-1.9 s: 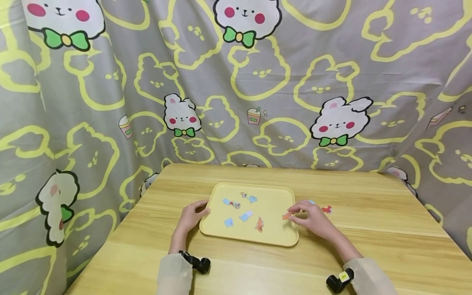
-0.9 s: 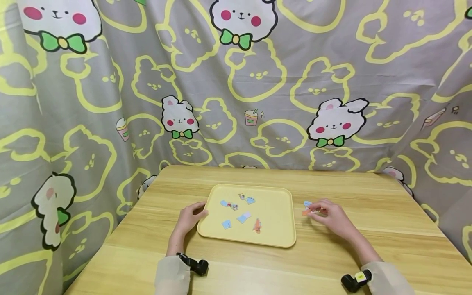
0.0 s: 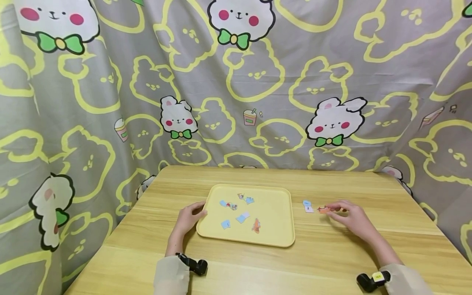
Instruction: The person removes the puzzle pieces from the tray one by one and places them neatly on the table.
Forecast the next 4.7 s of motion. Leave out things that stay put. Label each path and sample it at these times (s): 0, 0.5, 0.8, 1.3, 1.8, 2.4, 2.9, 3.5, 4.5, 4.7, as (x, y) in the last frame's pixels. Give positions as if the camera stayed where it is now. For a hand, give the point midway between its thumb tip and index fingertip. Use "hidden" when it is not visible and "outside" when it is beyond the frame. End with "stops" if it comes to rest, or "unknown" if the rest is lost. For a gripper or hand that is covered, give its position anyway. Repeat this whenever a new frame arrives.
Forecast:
small orange puzzle piece: (324, 211) (335, 211) (340, 211) (341, 211) (340, 211) (337, 211) (337, 211) (337, 211) hidden hidden
right hand: (329, 212) (340, 212) (345, 212) (346, 212) (344, 213) (343, 212) (343, 212) (342, 212) (324, 212) (320, 211)

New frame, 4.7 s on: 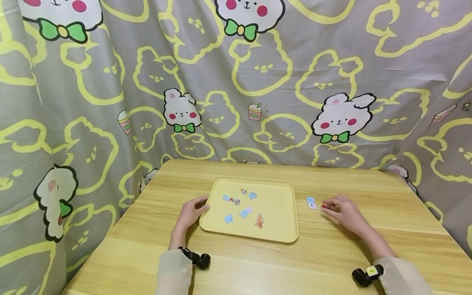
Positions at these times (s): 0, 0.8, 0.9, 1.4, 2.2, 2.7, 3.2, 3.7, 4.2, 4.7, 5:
right hand: (324, 209) (296, 211) (294, 211) (282, 214) (265, 221) (260, 223) (259, 223) (259, 222) (259, 220) (261, 215) (262, 214)

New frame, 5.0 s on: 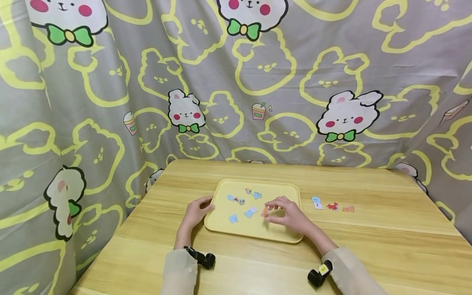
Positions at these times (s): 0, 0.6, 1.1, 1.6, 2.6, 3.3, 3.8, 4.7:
orange puzzle piece with red marking: (265, 211) (277, 210) (287, 208) (302, 206) (331, 204) (348, 205) (359, 207) (367, 211)
right hand: (267, 214) (277, 212) (289, 209) (304, 207) (332, 205) (350, 207) (363, 208) (370, 211)

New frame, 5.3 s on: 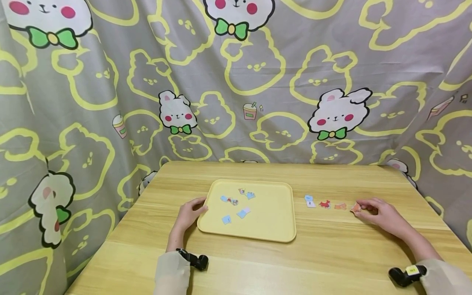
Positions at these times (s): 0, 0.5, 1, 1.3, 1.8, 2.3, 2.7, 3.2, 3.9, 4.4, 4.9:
right hand: (359, 209) (358, 209) (358, 209) (359, 208) (358, 208) (344, 203) (333, 202) (318, 201) (293, 202) (276, 207) (264, 210)

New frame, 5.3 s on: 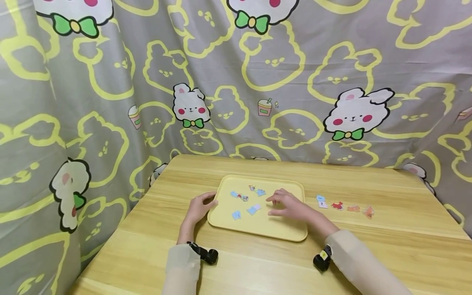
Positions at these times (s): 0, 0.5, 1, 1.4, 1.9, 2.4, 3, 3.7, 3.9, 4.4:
right hand: (268, 209) (258, 210) (254, 212) (253, 213) (253, 213) (253, 213) (254, 213) stops

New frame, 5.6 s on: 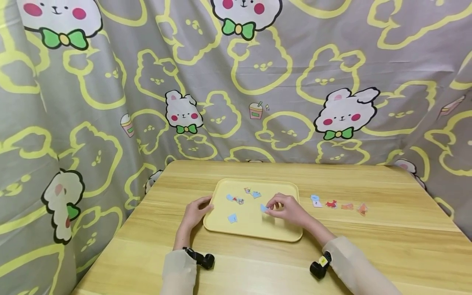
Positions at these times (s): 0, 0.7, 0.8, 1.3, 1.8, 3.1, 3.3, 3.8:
light blue and lilac puzzle piece: (265, 209) (278, 208) (280, 208) (292, 211) (305, 212) (318, 214) stops
right hand: (267, 212) (280, 213) (282, 213) (295, 215) (308, 215) (321, 218) stops

